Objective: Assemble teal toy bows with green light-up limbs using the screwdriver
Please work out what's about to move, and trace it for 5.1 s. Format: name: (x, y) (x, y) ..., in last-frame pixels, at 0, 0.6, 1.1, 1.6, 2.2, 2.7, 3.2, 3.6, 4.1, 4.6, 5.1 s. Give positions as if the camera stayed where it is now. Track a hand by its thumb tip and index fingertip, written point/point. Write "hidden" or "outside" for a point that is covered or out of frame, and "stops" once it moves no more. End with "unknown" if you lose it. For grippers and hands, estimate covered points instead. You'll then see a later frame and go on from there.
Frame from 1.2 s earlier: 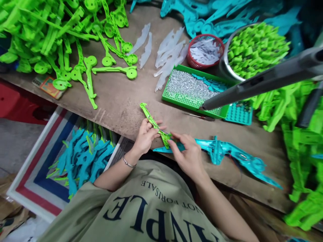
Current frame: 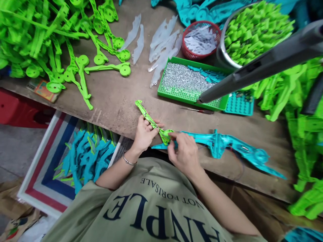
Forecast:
left hand: (162, 129)/(150, 116) (162, 129)/(148, 115) (162, 128)/(149, 115) (163, 129)/(144, 109) (163, 128)/(140, 106) (172, 148)/(173, 130) (170, 149)/(172, 134) (172, 148)/(174, 135) (174, 147)/(180, 134) stops
right hand: (172, 141)/(167, 138) (173, 143)/(169, 137) (167, 136)/(164, 137) (168, 133)/(167, 135) (176, 137)/(172, 139) (174, 135)/(172, 136) (175, 134)/(174, 137) (181, 133)/(180, 137) (190, 135)/(183, 137) (191, 134)/(183, 137) (193, 137)/(185, 139)

